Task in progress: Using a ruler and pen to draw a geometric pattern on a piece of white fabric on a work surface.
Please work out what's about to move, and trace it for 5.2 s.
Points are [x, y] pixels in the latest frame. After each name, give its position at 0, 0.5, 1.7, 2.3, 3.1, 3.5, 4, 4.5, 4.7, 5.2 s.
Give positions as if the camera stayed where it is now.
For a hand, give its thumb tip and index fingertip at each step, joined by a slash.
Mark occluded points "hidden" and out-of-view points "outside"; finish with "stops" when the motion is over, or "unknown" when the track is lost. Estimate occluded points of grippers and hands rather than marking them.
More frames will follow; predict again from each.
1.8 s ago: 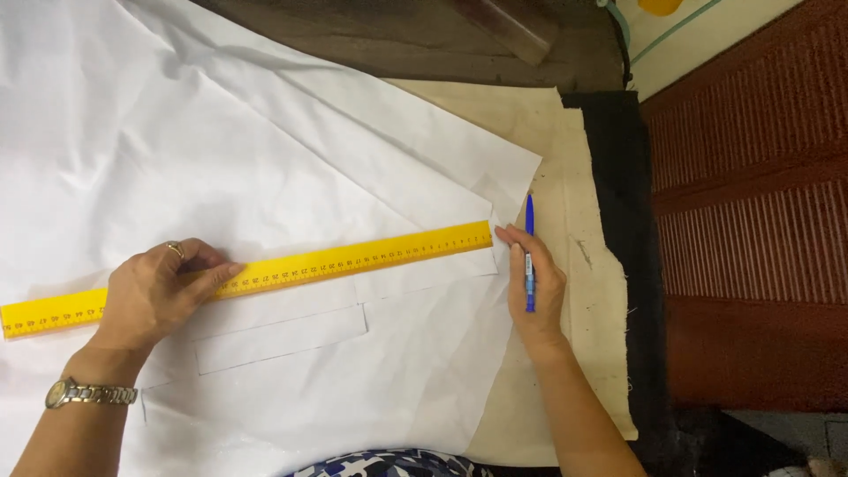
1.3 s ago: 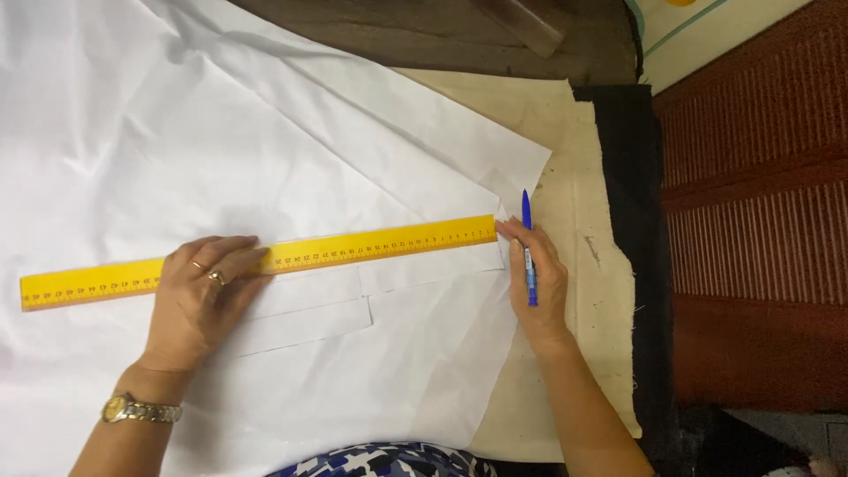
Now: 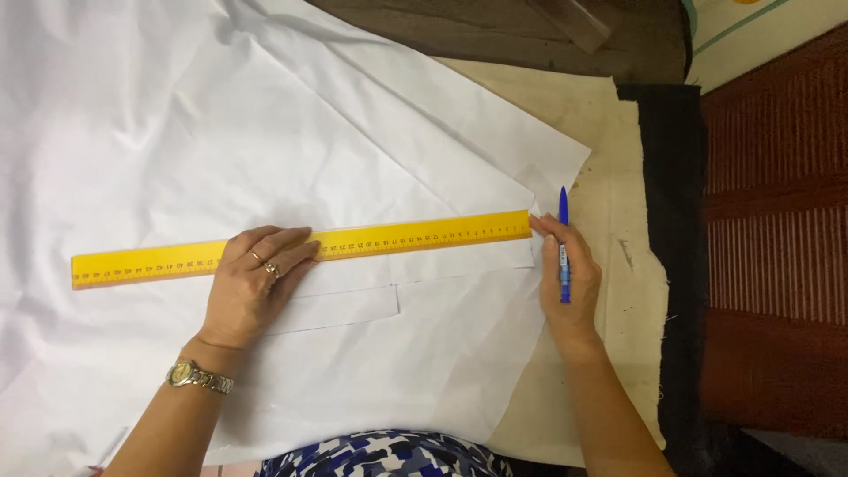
blue ballpoint pen: [563, 245] [563, 245] [559, 247] [556, 249] [573, 248] [559, 220] [396, 193] [409, 189] [466, 180] [529, 175]
left hand: [310, 256]/[316, 247] [311, 256]/[317, 247] [253, 265]/[252, 244] [182, 274]/[181, 259] [345, 293]/[334, 252] [419, 289]/[398, 243] [442, 302]/[410, 256] [446, 302]/[415, 249] [440, 299]/[432, 232] [475, 306]/[469, 234]
right hand: [550, 238]/[538, 221] [550, 239]/[538, 222] [547, 240]/[535, 225] [540, 242]/[538, 221] [562, 236]/[552, 223] [533, 208]/[522, 192] [372, 198]/[371, 207] [386, 194]/[390, 207] [442, 185]/[446, 202] [505, 178]/[505, 196]

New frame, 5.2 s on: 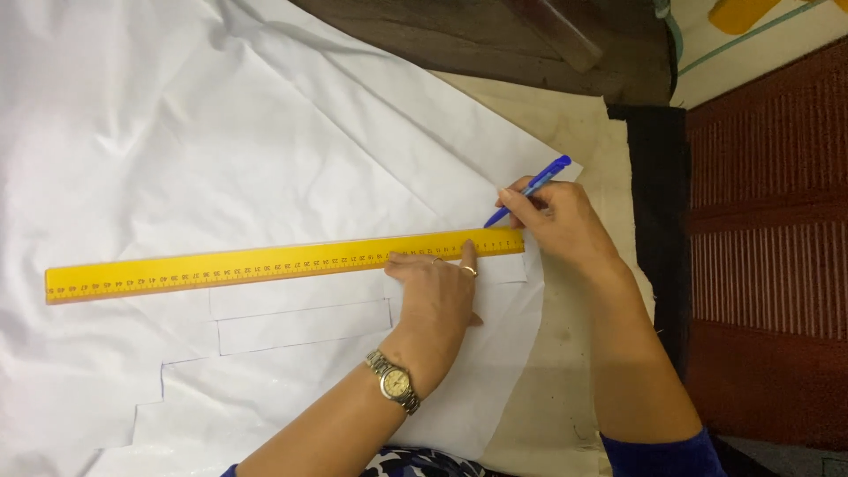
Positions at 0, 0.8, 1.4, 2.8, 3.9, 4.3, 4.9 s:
long yellow ruler: [290, 261] [287, 260] [308, 261] [303, 260] stops
blue ballpoint pen: [527, 191] [593, 243] [585, 271] [462, 301] [443, 294] [443, 294] [455, 293]
left hand: [471, 319]/[466, 246] [456, 290]/[468, 242] [384, 282]/[397, 257] [288, 269]/[294, 254] [310, 270]/[306, 250] [310, 271]/[305, 250] [330, 270]/[329, 240]
right hand: [504, 192]/[503, 210] [582, 230]/[567, 219] [581, 261]/[568, 241] [431, 286]/[431, 277] [415, 281]/[412, 275] [416, 280]/[413, 276] [428, 281]/[422, 277]

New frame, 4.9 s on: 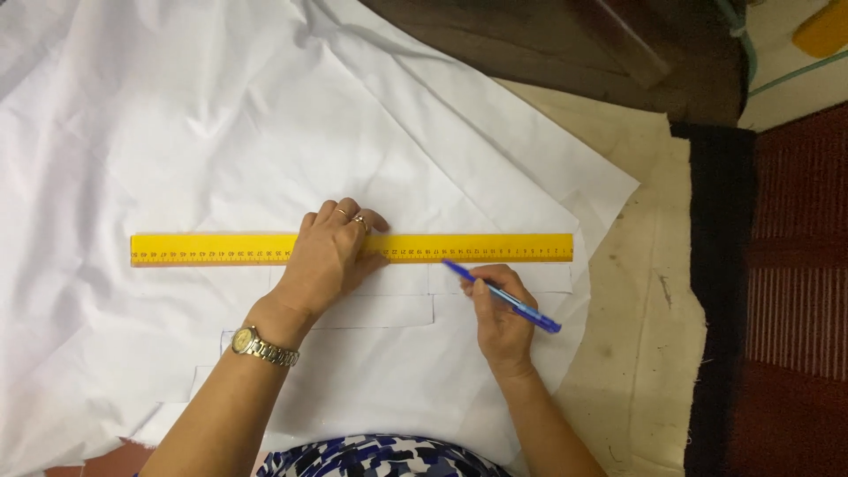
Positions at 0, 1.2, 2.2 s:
long yellow ruler: [352, 248] [416, 407] [422, 394]
blue ballpoint pen: [501, 295] [562, 256] [494, 266]
left hand: [377, 262]/[380, 234] [413, 346]/[388, 311] [414, 346]/[395, 310]
right hand: [476, 280]/[469, 276] [544, 242]/[521, 240] [479, 268]/[464, 258]

